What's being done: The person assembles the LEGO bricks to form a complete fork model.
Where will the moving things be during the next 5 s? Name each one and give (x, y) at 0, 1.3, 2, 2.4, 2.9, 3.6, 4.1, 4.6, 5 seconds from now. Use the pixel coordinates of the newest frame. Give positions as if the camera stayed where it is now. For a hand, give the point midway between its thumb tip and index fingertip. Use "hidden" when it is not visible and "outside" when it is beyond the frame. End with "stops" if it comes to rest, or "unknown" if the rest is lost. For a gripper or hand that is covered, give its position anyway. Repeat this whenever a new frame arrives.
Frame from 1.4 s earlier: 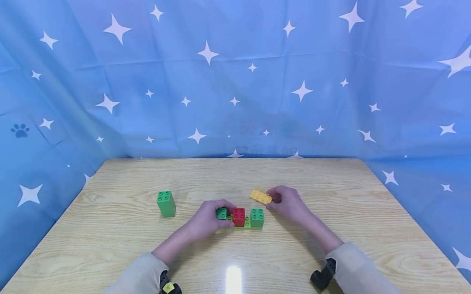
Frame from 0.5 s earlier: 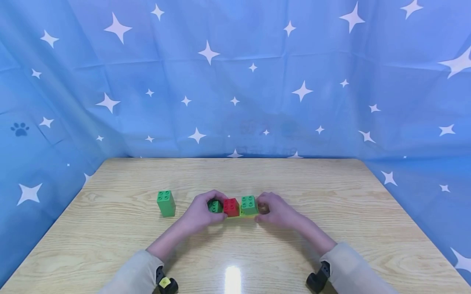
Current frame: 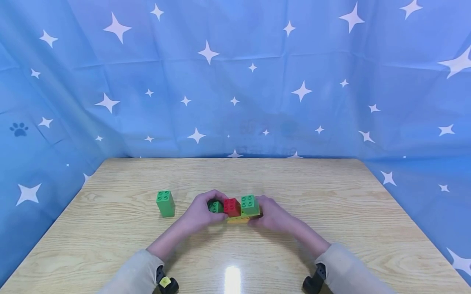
left hand: (234, 211) (242, 210) (242, 211) (241, 211) (241, 211) (240, 210) (189, 182) (169, 192) (174, 199)
right hand: (252, 218) (248, 207) (247, 210) (246, 211) (248, 212) (247, 212) (245, 209) (242, 210) (242, 212)

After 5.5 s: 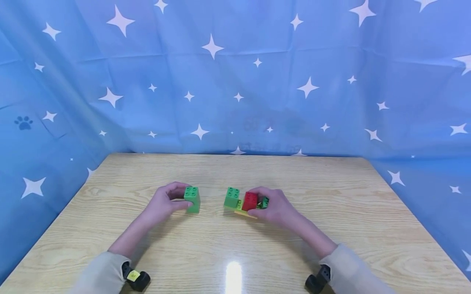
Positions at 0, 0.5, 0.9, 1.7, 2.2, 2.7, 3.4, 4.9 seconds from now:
yellow flat LEGO plate: (246, 214) (252, 206) (252, 200) (241, 199) stops
lime LEGO plate with green and red bricks: (249, 203) (255, 193) (256, 187) (248, 188) (248, 188) (246, 187) stops
tall green LEGO block: (192, 200) (213, 201) (230, 203) (240, 209) stops
left hand: (197, 196) (220, 195) (237, 198) (248, 205) (238, 186) (249, 184) (245, 186) (239, 183)
right hand: (253, 205) (261, 196) (261, 189) (254, 190) (251, 190) (249, 191) (249, 191) (257, 186)

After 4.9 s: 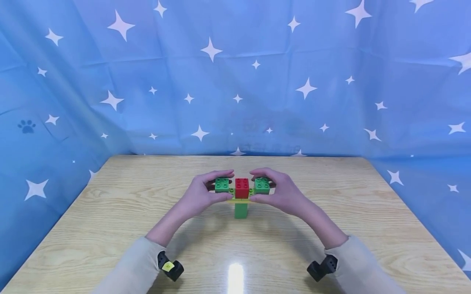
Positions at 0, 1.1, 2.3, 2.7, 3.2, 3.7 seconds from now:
yellow flat LEGO plate: (241, 202) (241, 202) (241, 202) (242, 204) (240, 191) (238, 182)
lime LEGO plate with green and red bricks: (242, 189) (242, 190) (242, 190) (243, 191) (240, 178) (238, 173)
tall green LEGO block: (241, 210) (241, 210) (241, 210) (242, 212) (240, 205) (238, 199)
left hand: (239, 183) (239, 189) (223, 186) (225, 188) (224, 177) (224, 174)
right hand: (256, 186) (252, 190) (273, 189) (272, 191) (268, 178) (262, 174)

